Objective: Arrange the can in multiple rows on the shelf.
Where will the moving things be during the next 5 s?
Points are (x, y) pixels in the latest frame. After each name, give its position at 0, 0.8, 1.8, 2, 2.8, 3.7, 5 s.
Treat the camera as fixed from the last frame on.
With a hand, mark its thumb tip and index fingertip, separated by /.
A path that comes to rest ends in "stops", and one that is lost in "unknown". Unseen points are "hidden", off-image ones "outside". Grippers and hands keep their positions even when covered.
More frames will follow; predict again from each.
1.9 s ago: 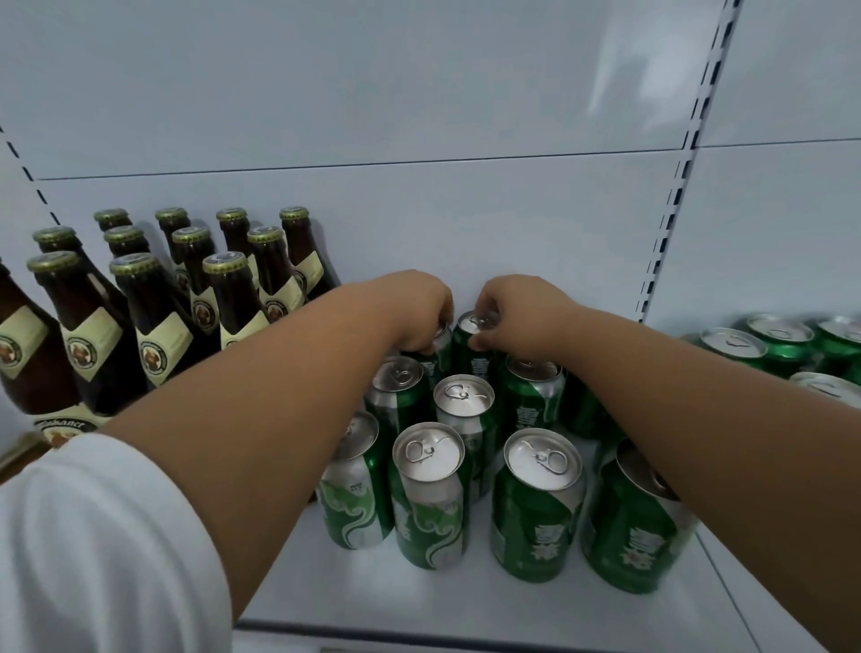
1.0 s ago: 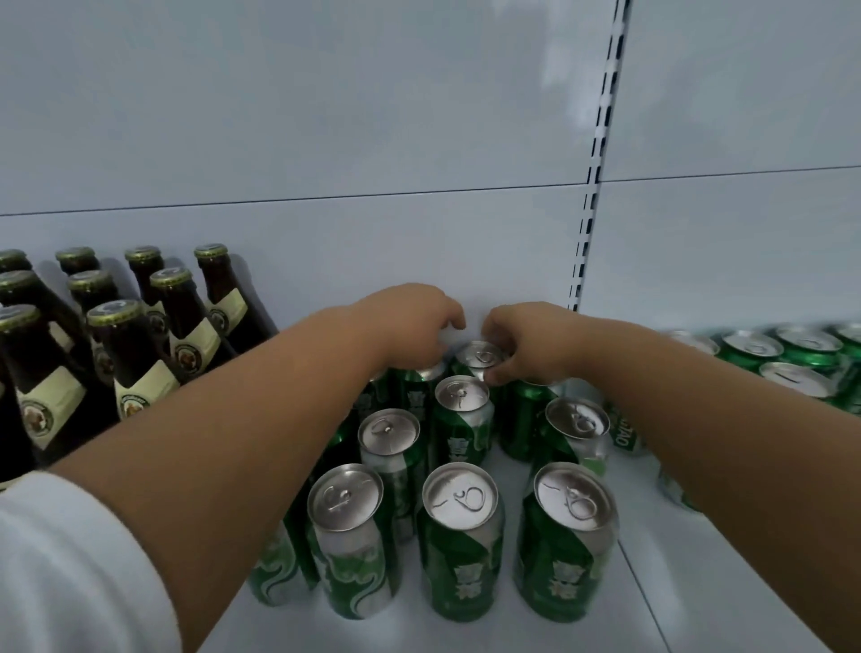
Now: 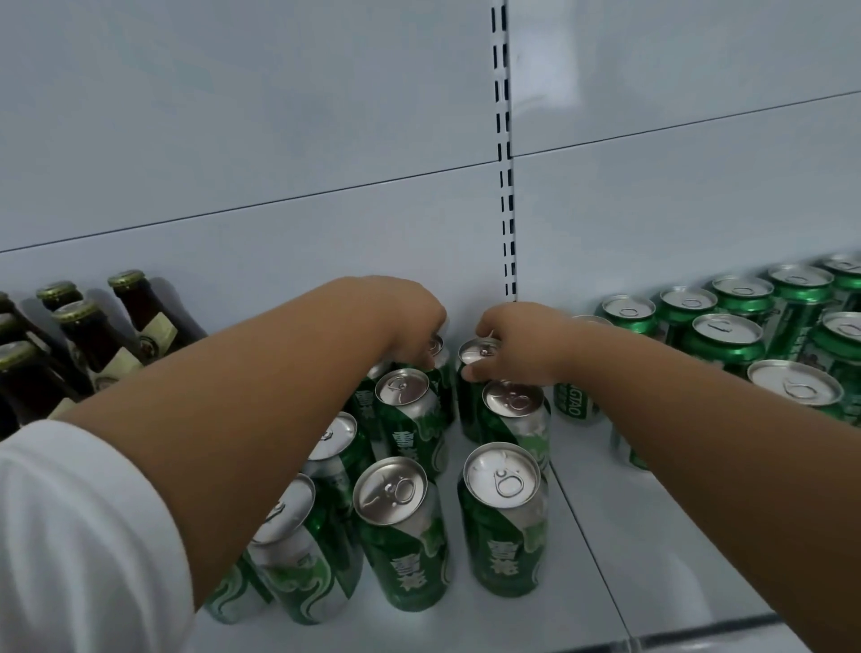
green Snow beer can: (410, 415) (410, 415) (410, 415) (410, 415) (410, 415) (422, 413) (423, 430)
green Snow beer can: (515, 415) (514, 417) (517, 424) (513, 421) (486, 407) (476, 433) (476, 433)
green Snow beer can: (435, 366) (415, 352) stops
green Snow beer can: (476, 381) (480, 371) hidden hidden (480, 343) (480, 343) hidden
left hand: (430, 360)/(419, 340) (485, 350)/(501, 318) (531, 421)/(525, 381) (523, 406)/(503, 374) (502, 388)/(460, 365) (426, 408)/(443, 362) (347, 424)/(343, 394)
right hand: (458, 365)/(481, 333) (559, 352)/(506, 372) (553, 371)/(508, 394) (556, 370)/(510, 396) (514, 398)/(503, 400) (519, 390)/(467, 443) (383, 404)/(366, 411)

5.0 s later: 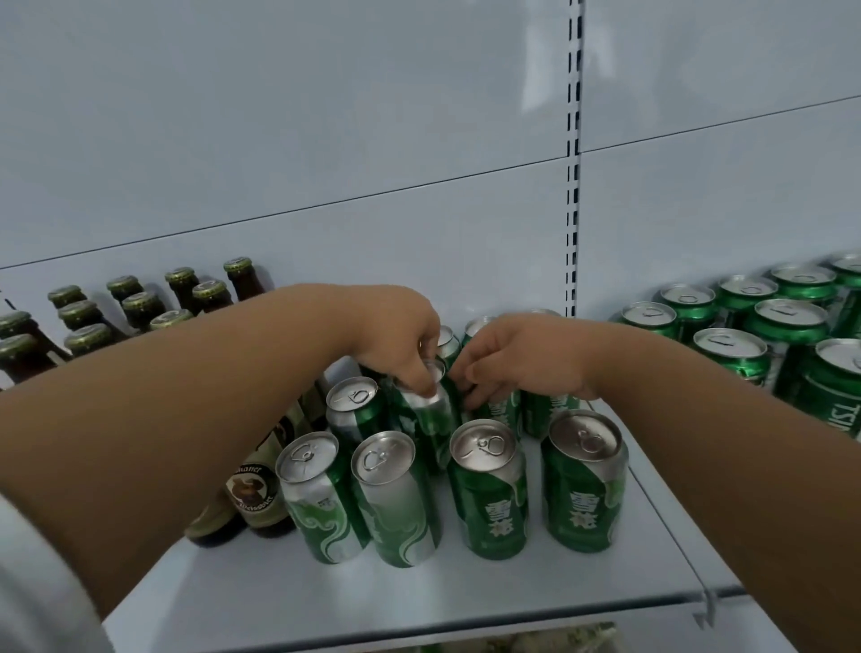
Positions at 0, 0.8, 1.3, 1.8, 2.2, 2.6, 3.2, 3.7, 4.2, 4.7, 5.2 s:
green Snow beer can: (323, 501) (323, 501) (323, 501) (323, 501) (323, 501) (329, 512) (320, 494) (359, 459) (364, 450) (372, 457) (372, 457)
green Snow beer can: (394, 498) (394, 498) (394, 498) (394, 498) (394, 498) (394, 498) (394, 498) (394, 498) (394, 498) (427, 468) (440, 437)
green Snow beer can: (358, 411) (358, 411) (357, 412) (370, 407) (374, 403) (374, 399) hidden hidden (371, 382) stops
green Snow beer can: (495, 404) (482, 384) stops
left hand: (433, 393)/(425, 368) (415, 385)/(398, 360) (331, 373)/(338, 360) (314, 383)/(321, 381) (333, 389)/(324, 402) (318, 410)/(324, 384) (338, 514)/(285, 471) (359, 495)/(339, 454) (381, 487)/(339, 460) (437, 522)/(414, 510) (457, 499)/(446, 479)
right hand: (467, 374)/(449, 382) (458, 354)/(438, 363) (369, 414)/(368, 380) (372, 407)/(358, 379) (368, 398)/(362, 373) (346, 392)/(339, 364) (278, 494)/(314, 447) (340, 452)/(338, 428) (335, 447)/(351, 396) (405, 465)/(393, 411) (435, 437)/(402, 394)

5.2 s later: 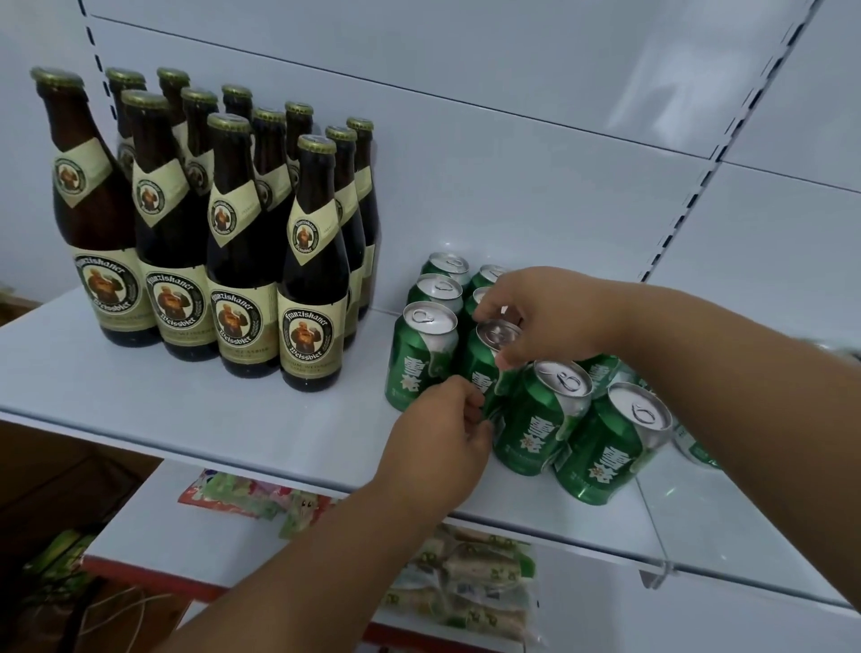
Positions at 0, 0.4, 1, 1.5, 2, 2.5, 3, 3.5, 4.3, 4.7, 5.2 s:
green Snow beer can: (421, 355) (421, 355) (421, 355) (421, 355) (421, 355) (422, 352) (410, 358) (404, 364) (410, 367) (410, 364) (417, 357)
green Snow beer can: (542, 416) (539, 416) (561, 387) (570, 380) (563, 387) (553, 391) stops
green Snow beer can: (612, 443) (612, 443) (612, 443) (632, 424) (621, 409) (610, 405) (607, 408) (606, 409) (609, 410) (610, 407) (616, 406)
green Snow beer can: (435, 292) (435, 292) (435, 292) (435, 292) (435, 292) (435, 292) (436, 295) (434, 296) (443, 297) (445, 296) (457, 293)
green Snow beer can: (482, 302) (482, 302) (482, 302) (482, 302) (482, 302) (482, 302) (482, 302) (504, 307) stops
green Snow beer can: (578, 383) (578, 383) (578, 383) (578, 383) (578, 383) (578, 383) (605, 337) (605, 337) (611, 340) stops
left hand: (486, 420)/(482, 400) (521, 444)/(507, 422) (556, 430)/(560, 419) (609, 442)/(597, 426) (565, 434)/(562, 413) (440, 364)/(429, 343) (396, 288)/(414, 289) (404, 288)/(439, 298) (412, 291)/(448, 306) (385, 280)/(406, 281) (449, 392)/(440, 309)
right hand: (493, 360)/(470, 312) (535, 409)/(539, 363) (566, 367)/(560, 331) (639, 429)/(616, 371) (620, 414)/(631, 358) (701, 370)/(639, 363) (682, 338)/(622, 339) (652, 327)/(598, 320) (642, 330)/(594, 323) (656, 333)/(608, 322) (603, 414)/(634, 375)

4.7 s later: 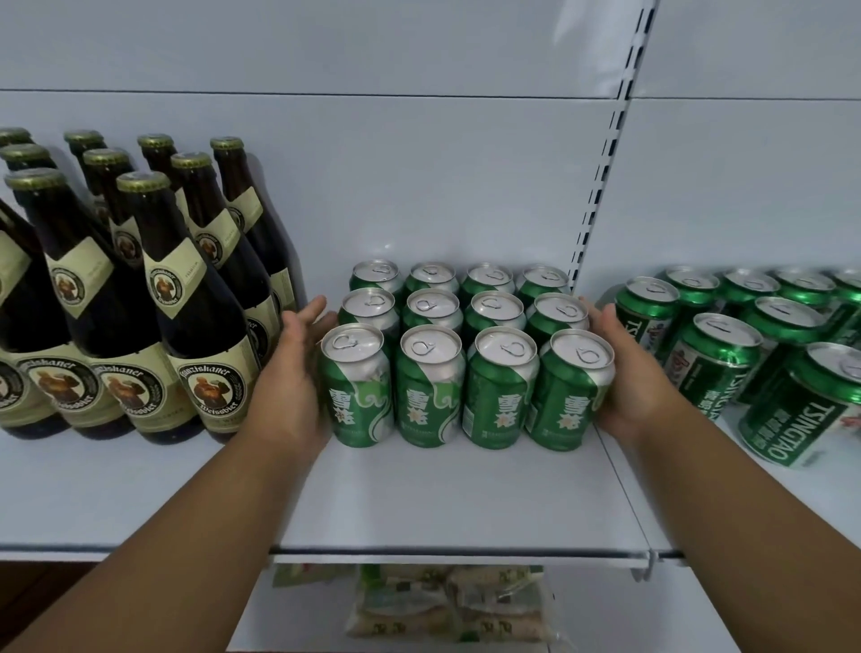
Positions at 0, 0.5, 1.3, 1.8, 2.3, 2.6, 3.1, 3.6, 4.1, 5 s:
left hand: (292, 309)/(327, 301) (388, 413)/(353, 328) (425, 408)/(435, 341) (417, 406)/(405, 319) (388, 404)/(383, 325) (392, 407)/(383, 321) (381, 414)/(347, 337) (308, 307)/(343, 307) (348, 304)/(389, 309) (338, 377)/(343, 341)
right hand: (600, 300)/(551, 298) (556, 403)/(585, 351) (504, 410)/(520, 342) (506, 412)/(518, 342) (557, 417)/(575, 335) (565, 411)/(578, 335) (562, 417)/(585, 337) (638, 305)/(583, 315) (589, 311)/(539, 319) (621, 352)/(582, 350)

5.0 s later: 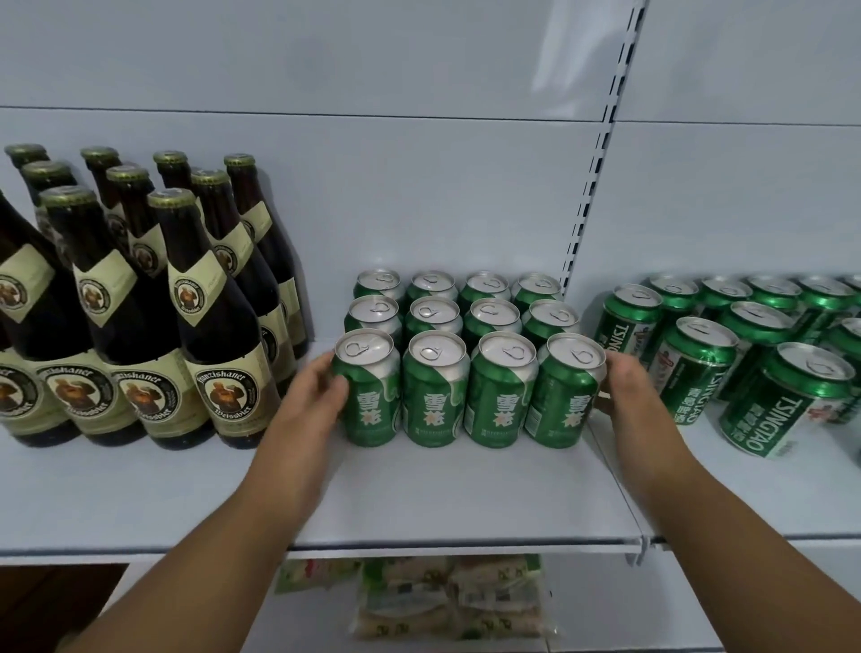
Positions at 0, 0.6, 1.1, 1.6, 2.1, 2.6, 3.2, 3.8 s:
green Snow beer can: (499, 389) (499, 389) (499, 391) (505, 412) stops
green Snow beer can: (565, 390) (564, 391) (552, 403) (563, 403) stops
left hand: (347, 380)/(352, 346) (388, 404)/(342, 311) (440, 407)/(441, 348) (432, 298)/(419, 267) (457, 309)/(444, 267) (499, 299)/(493, 263) (673, 283)/(668, 260) (684, 308)/(664, 276)
right hand: (612, 353)/(575, 352) (551, 403)/(587, 346) (507, 412)/(516, 350) (503, 306)/(525, 266) (484, 306)/(503, 270) (523, 275)/(524, 259) (740, 286)/(727, 283) (735, 336)/(736, 296)

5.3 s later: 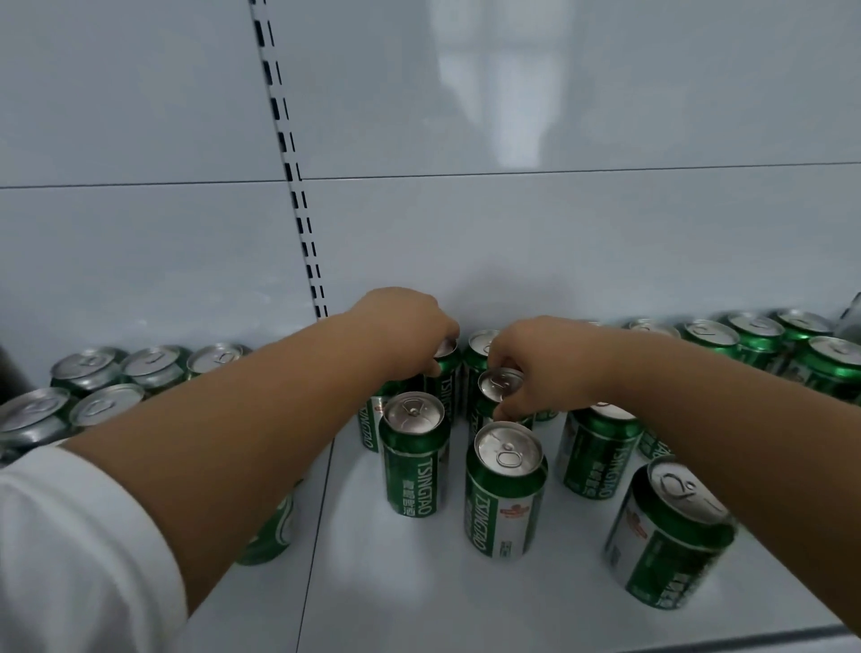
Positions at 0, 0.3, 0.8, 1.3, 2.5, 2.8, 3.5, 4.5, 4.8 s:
green Tsingtao beer can: (377, 417) (375, 407) (362, 412) (388, 418) (416, 401) (424, 399) (413, 407) (427, 400) (426, 402)
green Tsingtao beer can: (414, 454) (414, 454) (430, 477) (427, 489) stops
green Tsingtao beer can: (499, 400) (495, 403) (493, 412) (490, 420) (498, 413) (496, 408) (495, 401) (500, 399) (503, 400)
left hand: (441, 366)/(454, 329) (396, 371)/(398, 333) (392, 377)/(398, 345) (430, 379)/(389, 360) (434, 399)/(433, 362) (441, 410)/(439, 375) (428, 410)/(446, 376) (420, 400)/(463, 376) (447, 404)/(440, 373)
right hand: (489, 416)/(506, 380) (446, 399)/(455, 362) (413, 472)/(435, 430) (435, 390)/(444, 382) (451, 413)/(446, 376) (458, 412)/(447, 373) (452, 410)/(452, 378) (469, 410)/(466, 382) (473, 401)/(469, 371)

